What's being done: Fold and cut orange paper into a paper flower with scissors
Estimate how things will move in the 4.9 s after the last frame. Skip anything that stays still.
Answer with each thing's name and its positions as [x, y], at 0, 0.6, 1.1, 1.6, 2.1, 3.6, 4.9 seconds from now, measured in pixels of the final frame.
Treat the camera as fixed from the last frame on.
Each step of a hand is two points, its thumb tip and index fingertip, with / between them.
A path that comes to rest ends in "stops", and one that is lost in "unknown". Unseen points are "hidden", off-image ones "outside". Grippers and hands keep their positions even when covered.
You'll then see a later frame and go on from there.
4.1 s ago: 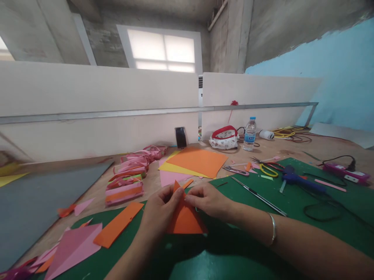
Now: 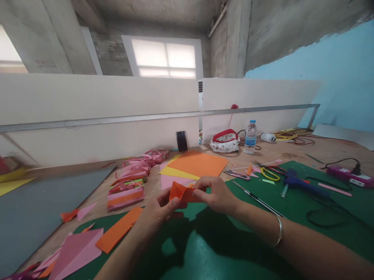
folded orange paper: [184, 194] [186, 197] [186, 197] [184, 197] [186, 200] [186, 196] [190, 217]
left hand: [183, 195]/[183, 186] [183, 195]/[183, 190] [185, 198]/[182, 199] [178, 190]/[171, 177] [181, 193]/[170, 173] [178, 192]/[177, 190] [179, 212]/[174, 224]
right hand: [195, 191]/[195, 196] [193, 191]/[194, 197] [193, 193]/[190, 195] [195, 189]/[192, 187] [195, 191]/[191, 193] [195, 190]/[197, 192] [201, 207]/[200, 210]

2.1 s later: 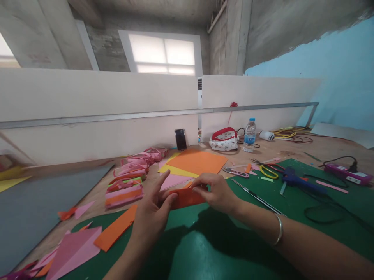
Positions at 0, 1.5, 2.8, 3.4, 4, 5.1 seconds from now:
folded orange paper: [185, 198] [185, 194] [189, 215] [196, 215] stops
left hand: [180, 192]/[168, 171] [177, 190]/[175, 188] [178, 210]/[172, 221] [187, 215]/[190, 218] [188, 218]/[199, 216] [184, 228]/[197, 214]
right hand: [194, 189]/[190, 191] [194, 188]/[196, 190] [200, 205]/[199, 208] [197, 208]/[200, 204] stops

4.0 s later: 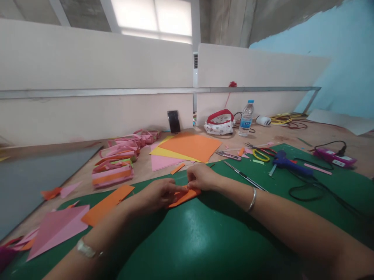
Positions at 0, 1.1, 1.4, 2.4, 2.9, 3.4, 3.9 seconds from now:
folded orange paper: [184, 196] [185, 196] [181, 197] [176, 198] stops
left hand: [177, 197]/[189, 195] [173, 205]/[187, 194] [173, 206]/[175, 206] [159, 208]/[159, 217] [169, 204]/[163, 216] [167, 212]/[160, 217] [167, 197]/[162, 201]
right hand: [187, 188]/[191, 184] [188, 186]/[190, 184] [189, 187]/[188, 191] [182, 195]/[186, 200] [180, 195]/[184, 198] [179, 195]/[186, 197] [178, 195]/[187, 197]

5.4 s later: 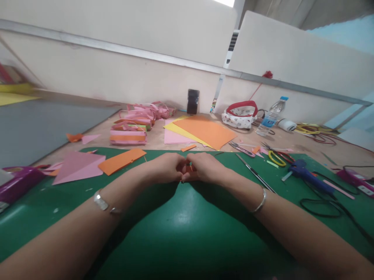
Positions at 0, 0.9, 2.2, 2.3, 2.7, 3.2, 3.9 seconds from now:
folded orange paper: [186, 169] [187, 173] [180, 159] [180, 157] [182, 145] [185, 146] [179, 146]
left hand: [182, 178]/[183, 178] [173, 181]/[161, 179] [177, 159]/[171, 159] unknown
right hand: [182, 180]/[189, 168] [202, 184]/[203, 169] [200, 150]/[196, 148] [201, 145]/[197, 144] [189, 156]/[185, 153] [193, 157]/[188, 155] [199, 151]/[195, 153]

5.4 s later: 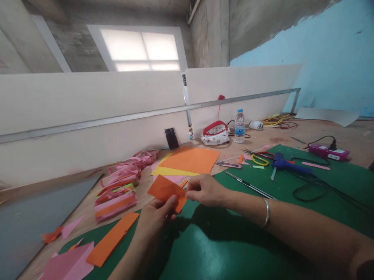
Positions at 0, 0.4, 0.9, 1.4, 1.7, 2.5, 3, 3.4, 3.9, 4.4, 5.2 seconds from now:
folded orange paper: [168, 192] [190, 216] [191, 236] [191, 238] [190, 245] [180, 192] [181, 195] [185, 194] [179, 191] [183, 193] [188, 197]
left hand: [180, 196]/[178, 206] [197, 224]/[194, 233] [188, 204]/[182, 207] [181, 199]/[178, 211] [170, 190]/[165, 210] [180, 197]/[181, 197] [175, 196]/[174, 193] [179, 196]/[182, 196] [176, 196]/[177, 191] [180, 197]/[182, 193] [182, 200]/[183, 203]
right hand: [187, 197]/[187, 198] [187, 194]/[187, 196] [183, 200]/[187, 204] [185, 207]/[189, 211] [198, 224]/[185, 222] [183, 195]/[186, 194] [189, 194]/[181, 191] [194, 191]/[183, 190] [185, 181]/[181, 188] [187, 187]/[183, 187] [186, 189]/[183, 192]

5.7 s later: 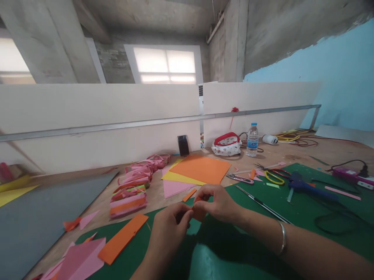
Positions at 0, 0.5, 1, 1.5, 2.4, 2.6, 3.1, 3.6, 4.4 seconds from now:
folded orange paper: [199, 212] [202, 212] [199, 216] [192, 221] [194, 201] [195, 198] [196, 204] [199, 217] [189, 200]
left hand: [194, 211]/[194, 219] [195, 213]/[192, 223] [194, 208]/[189, 223] [193, 204]/[188, 211] [185, 198]/[188, 203] [197, 208]/[196, 205] [194, 210]/[192, 220] [200, 213]/[200, 214] [193, 207]/[192, 205]
right hand: [195, 206]/[194, 206] [198, 201]/[195, 203] [197, 205]/[199, 208] [195, 213]/[197, 218] [197, 203]/[193, 203] [199, 197]/[194, 196] [196, 202]/[193, 199] [193, 207]/[196, 206] [195, 211]/[189, 206]

